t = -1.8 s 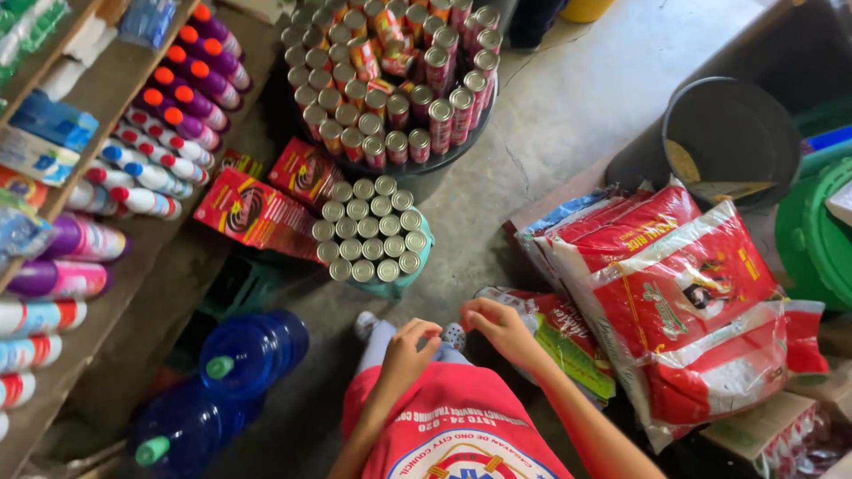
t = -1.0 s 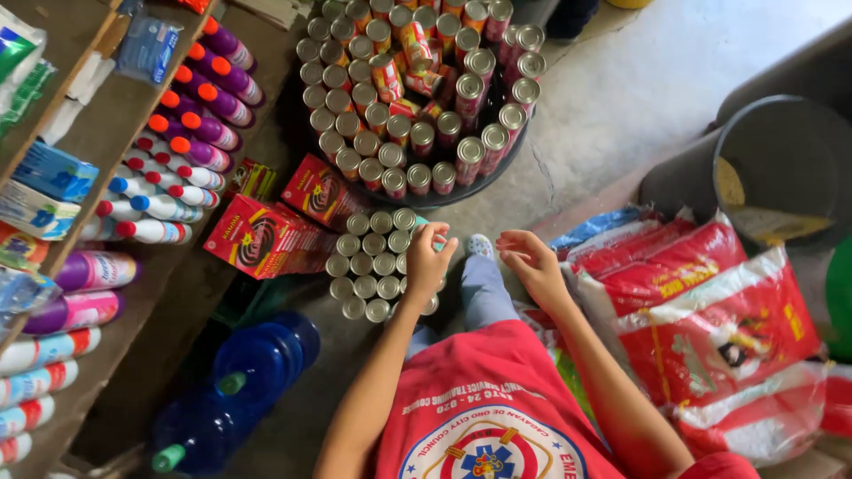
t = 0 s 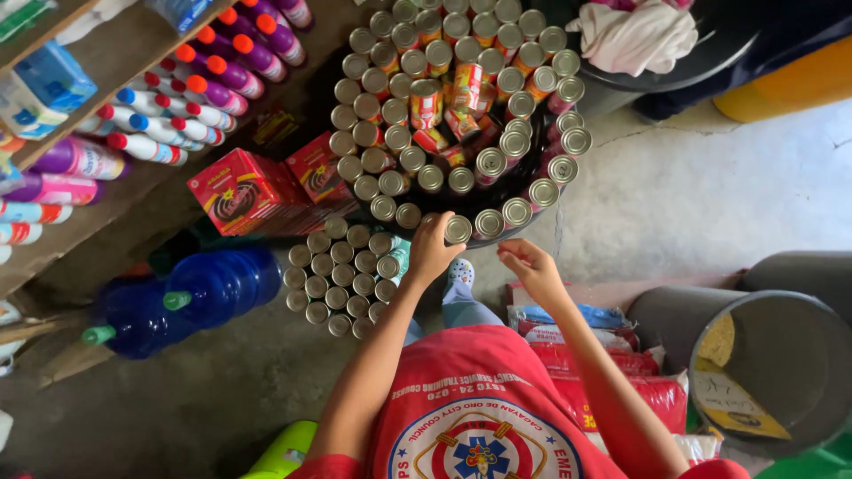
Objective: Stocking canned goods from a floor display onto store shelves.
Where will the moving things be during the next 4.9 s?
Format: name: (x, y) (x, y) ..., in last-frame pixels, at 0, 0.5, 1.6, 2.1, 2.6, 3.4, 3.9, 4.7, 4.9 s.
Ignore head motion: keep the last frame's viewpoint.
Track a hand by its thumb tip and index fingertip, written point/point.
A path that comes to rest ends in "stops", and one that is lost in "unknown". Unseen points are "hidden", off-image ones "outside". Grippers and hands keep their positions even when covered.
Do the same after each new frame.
pink Bongga can: (490, 165) (490, 165) (490, 165) (491, 168) (443, 176) (141, 320) (9, 466) outside outside
left hand: (464, 245)/(454, 212) (463, 245)/(451, 210) (456, 249)/(433, 208) (446, 247)/(422, 210) (445, 215)/(420, 183) (151, 377)/(124, 326) outside outside outside
right hand: (504, 254)/(500, 246) (512, 241)/(508, 236) (507, 180)/(495, 135) (498, 187)/(484, 150) (457, 195)/(437, 136) (128, 372)/(83, 297) outside outside outside

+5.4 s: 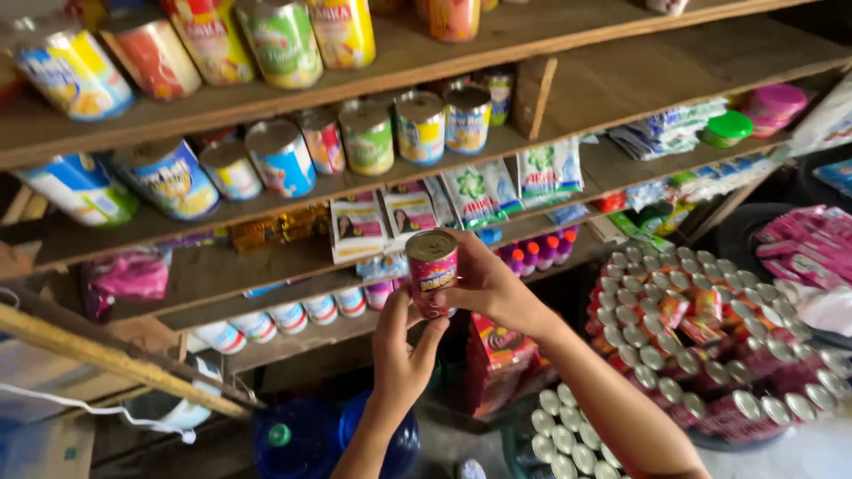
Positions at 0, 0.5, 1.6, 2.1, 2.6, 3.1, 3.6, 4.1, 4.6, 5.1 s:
pink Bongga can: (433, 273) (463, 98) outside outside outside outside outside outside hidden hidden
left hand: (443, 315)/(416, 278) (473, 153)/(434, 101) outside outside outside outside outside (457, 94)/(447, 24) (526, 350)/(541, 317) outside
right hand: (441, 299)/(435, 230) (472, 132)/(462, 62) outside outside outside outside outside (563, 95)/(559, 55) (612, 388)/(610, 366) outside

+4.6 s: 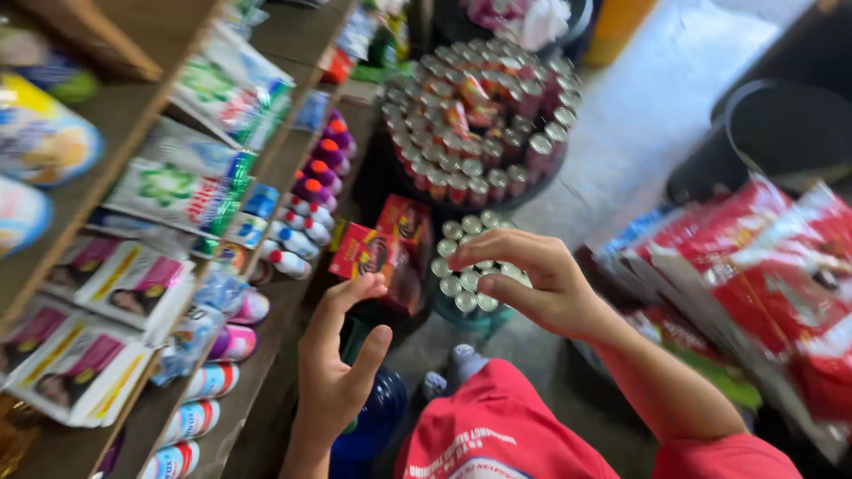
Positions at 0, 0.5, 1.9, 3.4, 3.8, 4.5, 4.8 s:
pink Bongga can: (516, 177) (516, 177) (516, 177) (516, 177) (534, 171) (543, 185) (537, 184)
left hand: (388, 326)/(371, 278) (589, 359)/(585, 335) (596, 270)/(585, 257) (561, 143)/(544, 123) (563, 146)/(545, 125) (573, 125)/(551, 127) (578, 117)/(554, 116)
right hand: (482, 285)/(463, 265) (628, 370)/(616, 359) (628, 263)/(615, 263) (606, 112)/(596, 116) (587, 158)/(578, 160) (560, 186)/(558, 171) (553, 188)/(546, 169)

